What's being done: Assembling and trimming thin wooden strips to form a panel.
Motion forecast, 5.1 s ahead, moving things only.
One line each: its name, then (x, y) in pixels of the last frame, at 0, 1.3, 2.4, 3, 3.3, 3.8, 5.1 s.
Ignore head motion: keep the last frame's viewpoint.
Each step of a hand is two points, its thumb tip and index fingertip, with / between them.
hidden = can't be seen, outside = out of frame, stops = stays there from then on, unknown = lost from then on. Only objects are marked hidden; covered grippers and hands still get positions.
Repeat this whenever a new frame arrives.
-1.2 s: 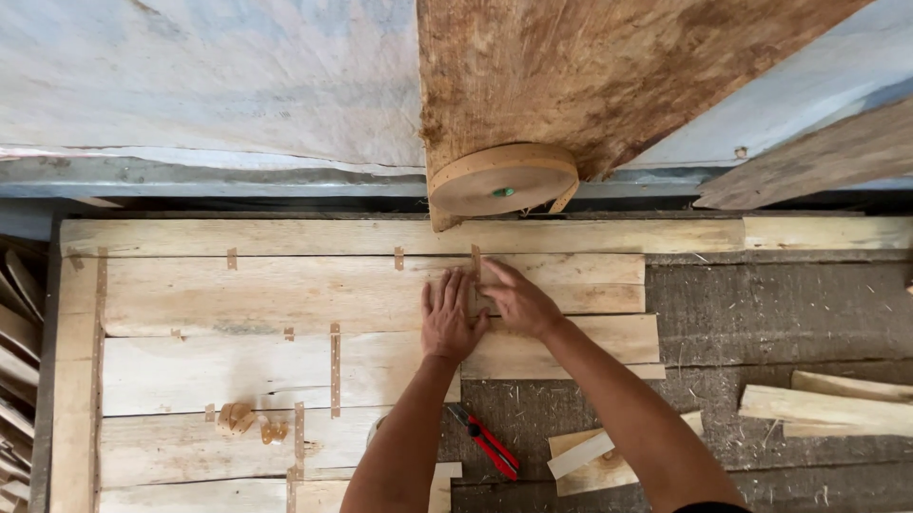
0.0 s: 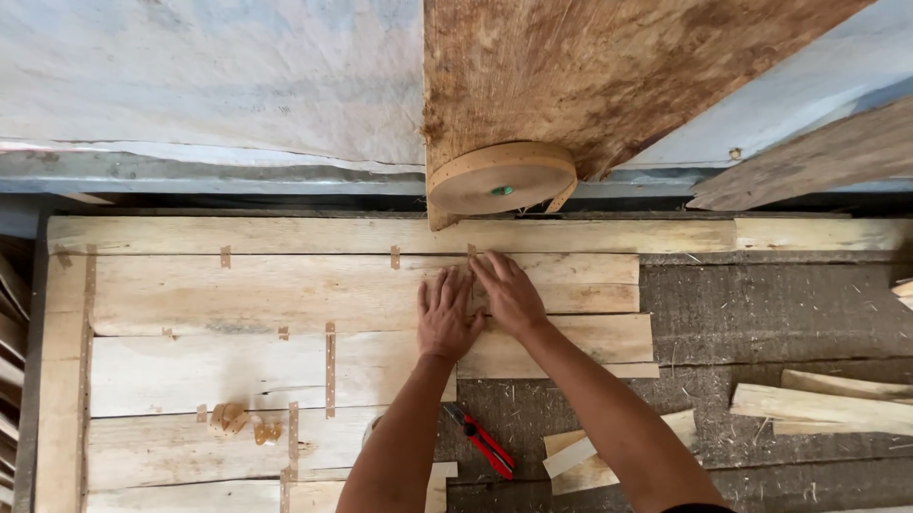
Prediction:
small plastic cup with brown sponge: hidden hidden hidden (416, 449) (416, 449) (416, 449) (396, 467)
left hand: (482, 311)/(467, 272) (482, 311)/(464, 270) (482, 306)/(460, 275) (451, 313)/(461, 299) (448, 332)/(454, 304) (439, 329)/(447, 302) (374, 465)/(368, 454)
right hand: (494, 288)/(474, 257) (490, 280)/(473, 245) (482, 372)/(505, 307) (485, 370)/(505, 310) (486, 372)/(505, 311) (485, 371)/(504, 310) (451, 458)/(468, 455)

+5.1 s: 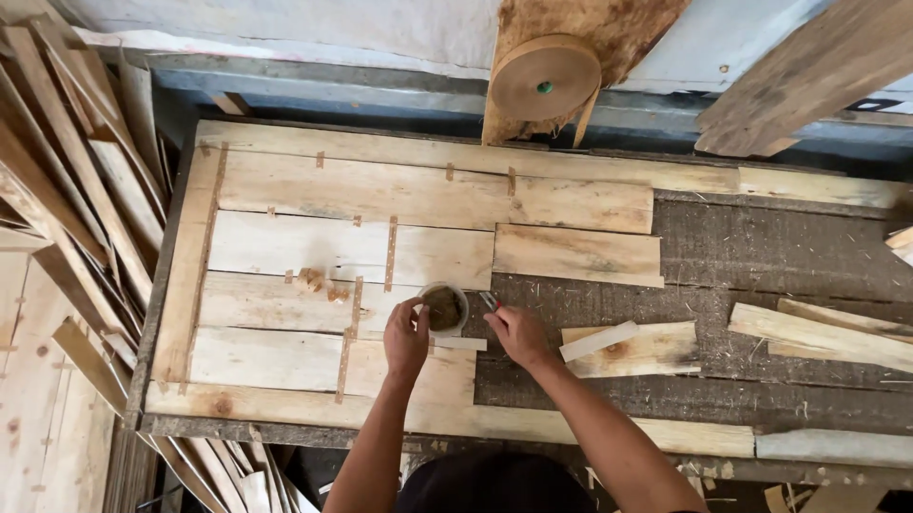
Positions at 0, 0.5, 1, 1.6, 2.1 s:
red utility knife: (491, 302) (491, 302) (491, 302) (517, 327) (525, 321)
small plastic cup with brown sponge: (442, 309) (432, 307) (411, 312) stops
left hand: (425, 308)/(421, 300) (413, 320)/(406, 307) (394, 320)/(378, 302) (529, 353)/(522, 317) (521, 351)/(525, 341)
right hand: (485, 319)/(499, 322) (453, 334)/(461, 305) (453, 343)/(452, 312) (588, 361)/(585, 333) (595, 350)/(597, 341)

